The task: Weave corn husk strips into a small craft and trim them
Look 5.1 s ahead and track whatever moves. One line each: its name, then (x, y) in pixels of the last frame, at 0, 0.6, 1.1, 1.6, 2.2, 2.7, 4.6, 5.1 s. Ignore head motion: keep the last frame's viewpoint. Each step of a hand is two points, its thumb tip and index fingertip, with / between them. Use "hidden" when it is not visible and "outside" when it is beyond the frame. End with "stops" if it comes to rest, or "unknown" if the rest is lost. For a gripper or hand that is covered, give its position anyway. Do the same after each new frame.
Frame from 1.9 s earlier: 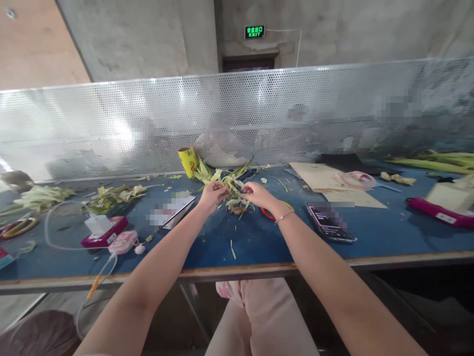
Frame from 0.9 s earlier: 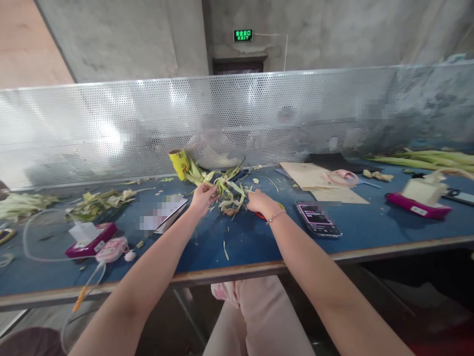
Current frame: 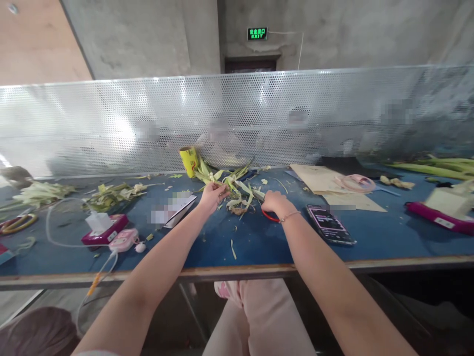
red and yellow scissors: (269, 213) (255, 196) (246, 200) (241, 201) (269, 206) stops
left hand: (228, 185)/(223, 185) (217, 179)/(211, 180) (214, 179)/(209, 179) (222, 180)/(216, 180) (220, 179)/(215, 179) (223, 180)/(217, 180) stops
right hand: (265, 208)/(268, 198) (246, 191)/(252, 196) (235, 195)/(244, 194) (229, 194)/(237, 198) (269, 194)/(271, 194) (326, 203)/(312, 203) (330, 212)/(319, 199) (343, 228)/(332, 208)

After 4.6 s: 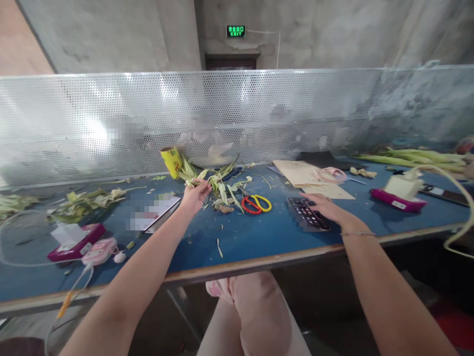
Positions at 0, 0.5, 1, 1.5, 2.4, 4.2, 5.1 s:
right hand: (310, 205)/(300, 193) (320, 219)/(311, 201) (318, 218)/(311, 202) (312, 224)/(310, 201) (315, 219)/(308, 211) (303, 207)/(291, 202) (309, 209)/(302, 195)

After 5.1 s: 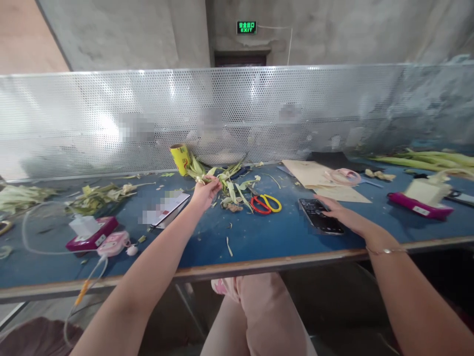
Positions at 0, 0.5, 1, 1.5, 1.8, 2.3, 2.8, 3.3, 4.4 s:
right hand: (321, 210)/(313, 196) (320, 211)/(311, 198) (313, 211)/(311, 197) (311, 215)/(310, 198) (317, 212)/(313, 196) (320, 215)/(312, 199) (326, 213)/(313, 213) (323, 208)/(315, 201) (275, 191)/(277, 182)

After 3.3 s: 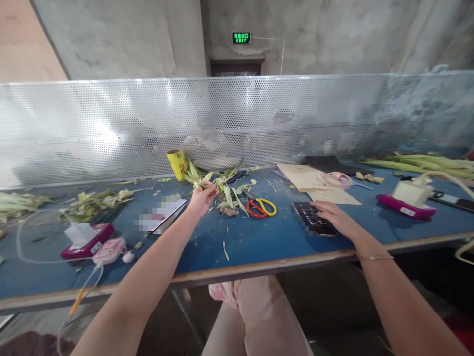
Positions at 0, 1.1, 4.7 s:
left hand: (217, 184)/(210, 186) (222, 187)/(214, 188) (232, 198)/(226, 195)
right hand: (317, 211)/(309, 204) (270, 195)/(272, 186) (243, 207)/(243, 203)

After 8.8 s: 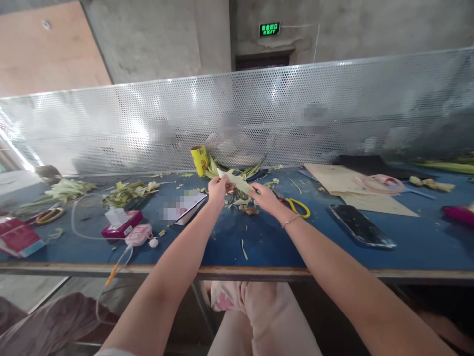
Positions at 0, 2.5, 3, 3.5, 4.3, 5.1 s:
short pale corn husk leaf: (238, 183) (281, 183) (302, 189) stops
bunch of green corn husks: (213, 168) (213, 168) (218, 169) (224, 149) (271, 170) (273, 170)
left hand: (226, 176)/(228, 177) (230, 193)/(228, 184) (229, 184)/(217, 175) (227, 177)/(217, 167) (239, 193)/(244, 175) (241, 193)/(246, 176)
right hand: (249, 192)/(246, 192) (282, 177)/(301, 166) unknown

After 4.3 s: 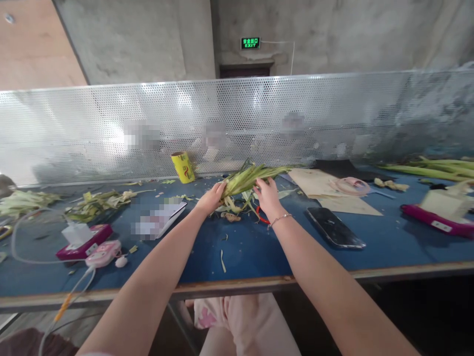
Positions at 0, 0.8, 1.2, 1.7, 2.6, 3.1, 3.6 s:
bunch of green corn husks: (250, 178) (252, 178) (252, 178) (257, 175) (258, 165) (207, 159) hidden
long pale tapered corn husk leaf: hidden (263, 186) (267, 189) (270, 189) (274, 206) (231, 244) (260, 179)
left hand: (222, 201)/(227, 183) (224, 201)/(228, 184) (225, 201)/(230, 183) (226, 200)/(232, 182) (234, 193)/(232, 187) (218, 181)/(218, 185) unknown
right hand: (258, 178)/(262, 177) (244, 190)/(243, 184) (243, 187)/(246, 188) (239, 189)/(245, 185) (239, 187)/(240, 191) (220, 207)/(212, 205) (240, 184)/(238, 185)

